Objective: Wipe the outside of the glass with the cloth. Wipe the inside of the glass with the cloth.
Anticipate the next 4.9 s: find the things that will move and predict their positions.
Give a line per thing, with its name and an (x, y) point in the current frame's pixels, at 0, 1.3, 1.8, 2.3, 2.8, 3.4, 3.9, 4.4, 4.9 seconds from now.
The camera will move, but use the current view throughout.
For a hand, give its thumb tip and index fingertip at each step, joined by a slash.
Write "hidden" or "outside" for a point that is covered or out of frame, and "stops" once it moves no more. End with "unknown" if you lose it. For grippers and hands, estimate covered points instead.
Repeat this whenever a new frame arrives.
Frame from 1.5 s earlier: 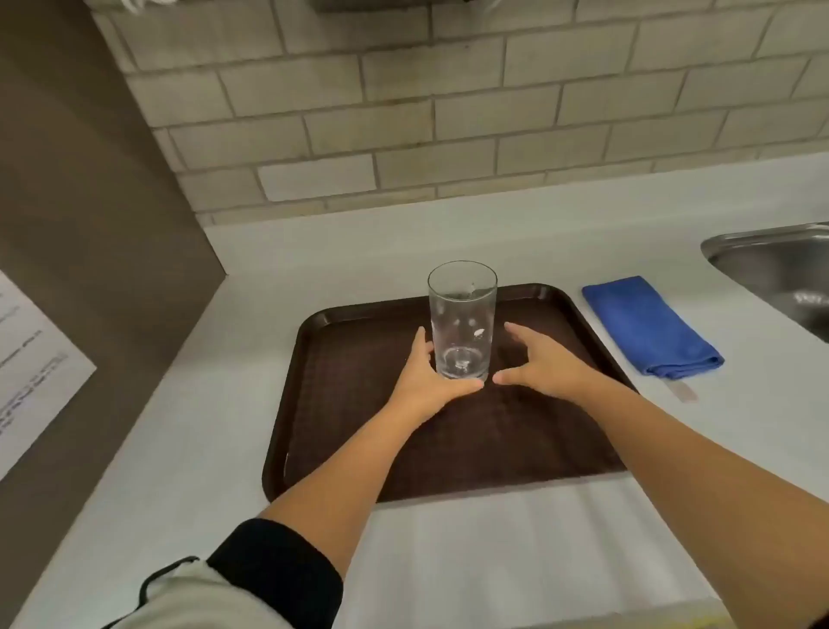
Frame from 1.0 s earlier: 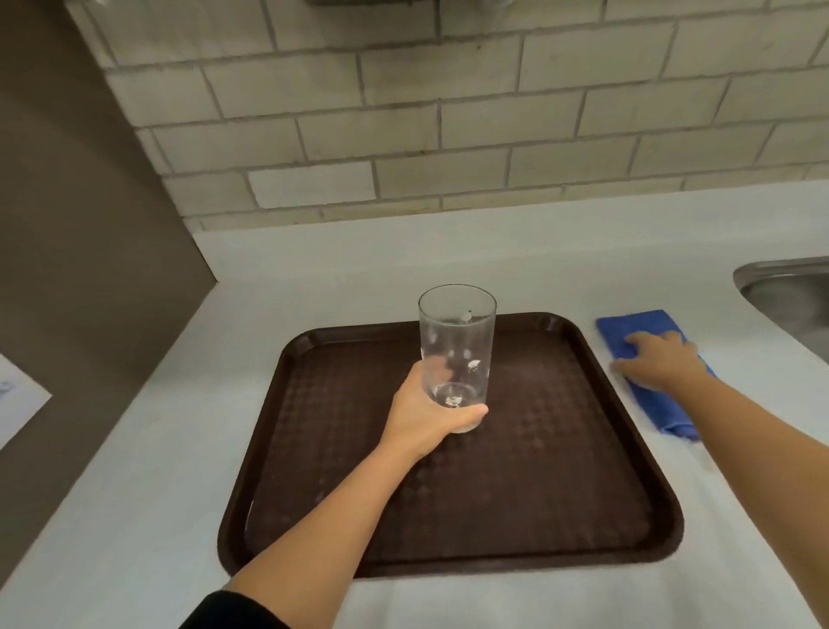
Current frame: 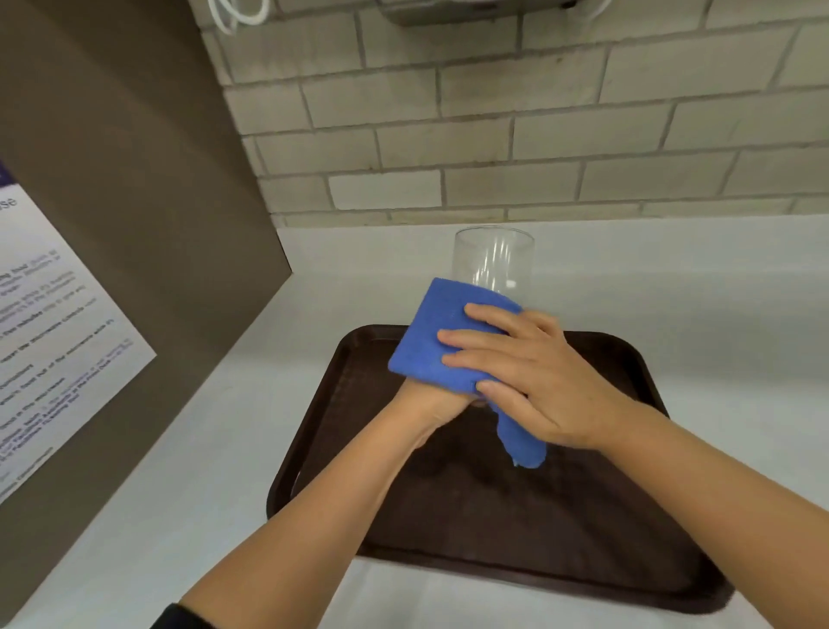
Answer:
clear drinking glass: (491, 305) (477, 288) (510, 280) (451, 261) (466, 273) (443, 244) (445, 250) (472, 258) (418, 262)
blue cloth: (466, 357) (498, 341) (509, 350) (472, 278) (475, 336) (459, 323) (482, 273) (491, 326) (449, 264)
left hand: (473, 386)/(481, 368) (495, 357)/(505, 324) (513, 320)/(466, 248) (470, 280)/(477, 282) (466, 289)/(480, 285) (469, 253)/(422, 234) (449, 238)/(485, 254) (454, 260)/(465, 268) (409, 226)/(467, 224)
right hand: (474, 375)/(441, 355) (514, 289)/(475, 300) (547, 296)/(495, 295) (469, 253)/(494, 199) (505, 267)/(449, 285) (483, 262)/(467, 257) (486, 204)/(462, 217) (469, 308)/(515, 250) (400, 229)/(423, 162)

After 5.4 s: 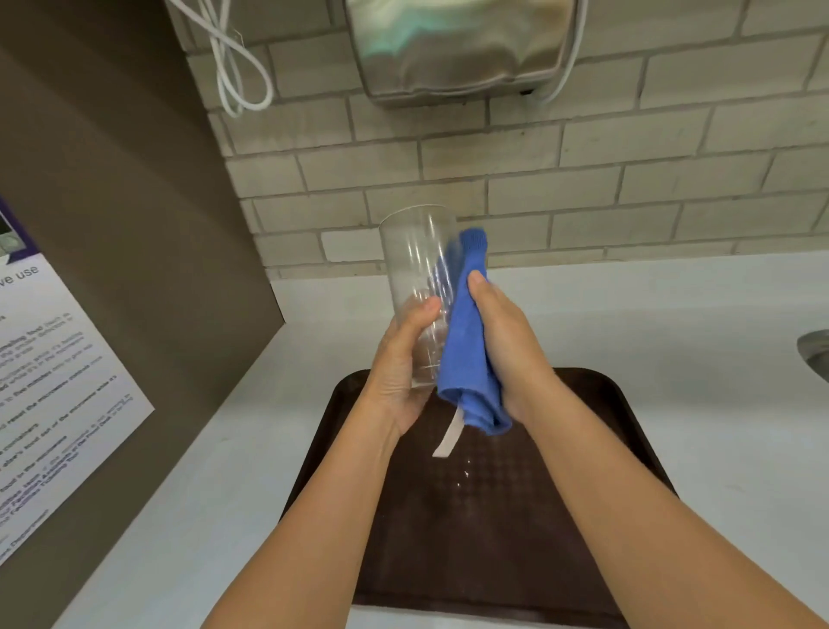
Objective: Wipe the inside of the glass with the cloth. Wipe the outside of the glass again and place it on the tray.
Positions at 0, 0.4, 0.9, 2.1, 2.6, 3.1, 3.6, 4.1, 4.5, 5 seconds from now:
clear drinking glass: (426, 296) (439, 309) (404, 314) (437, 292) (409, 275) (446, 283) (430, 295) (463, 343) (459, 315) (453, 321)
blue cloth: (469, 335) (468, 355) (441, 375) (460, 338) (448, 281) (476, 361) (513, 413) (546, 377) (499, 294) (501, 361)
left hand: (447, 304)/(463, 296) (458, 325)/(473, 316) (402, 309)/(438, 313) (459, 295)/(467, 301) (436, 292)/(457, 281) (485, 317)/(438, 269) (461, 324)/(415, 274) (480, 377)/(458, 314) (474, 334)/(466, 291) (472, 322)/(452, 305)
right hand: (457, 273)/(439, 284) (464, 314)/(476, 270) (428, 351)/(417, 297) (451, 303)/(467, 243) (446, 226)/(445, 185) (483, 281)/(442, 305) (520, 337)/(501, 364) (551, 311)/(513, 318) (495, 241)/(464, 248) (500, 306)/(474, 333)

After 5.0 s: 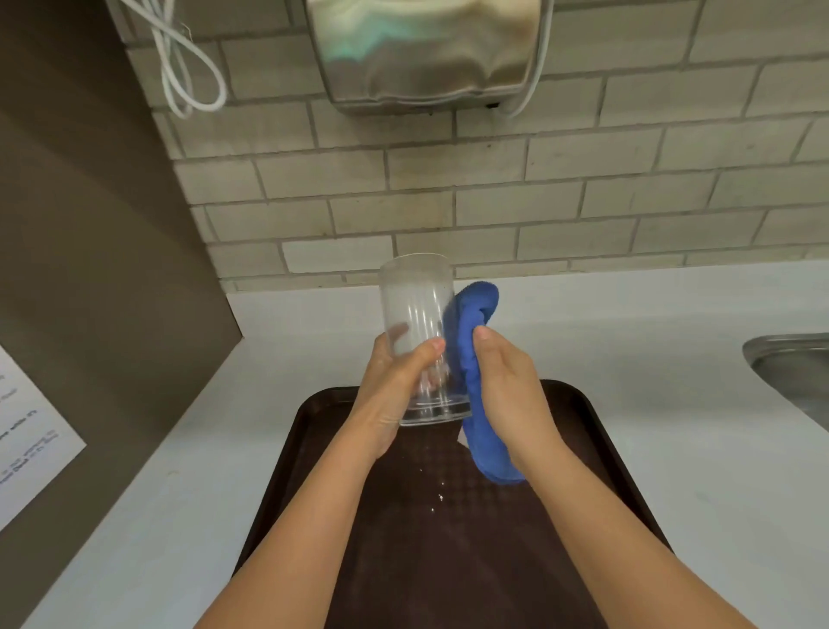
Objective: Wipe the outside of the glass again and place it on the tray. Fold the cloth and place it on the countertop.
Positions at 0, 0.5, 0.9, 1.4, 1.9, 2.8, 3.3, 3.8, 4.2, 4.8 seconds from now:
clear drinking glass: (425, 340) (387, 301) (401, 309) (452, 315) (434, 329) (411, 336) (420, 342) (443, 424) (447, 418) (455, 416)
blue cloth: (477, 383) (418, 316) (446, 325) (459, 423) (471, 428) (439, 347) (524, 415) (671, 446) (664, 449) (611, 399)
left hand: (446, 341)/(424, 322) (399, 305)/(435, 310) (423, 308)/(426, 297) (435, 315)/(444, 328) (451, 340)/(445, 328) (381, 308)/(445, 308) (454, 350)/(395, 311) (473, 460)/(439, 405) (485, 454)/(433, 388) (659, 312)/(628, 300)
right hand: (475, 325)/(448, 354) (415, 339)/(414, 276) (436, 281)/(430, 246) (493, 343)/(436, 358) (489, 347)/(456, 353) (426, 321)/(404, 279) (543, 348)/(503, 367) (720, 385)/(662, 391) (714, 384)/(653, 388) (576, 388)/(601, 313)

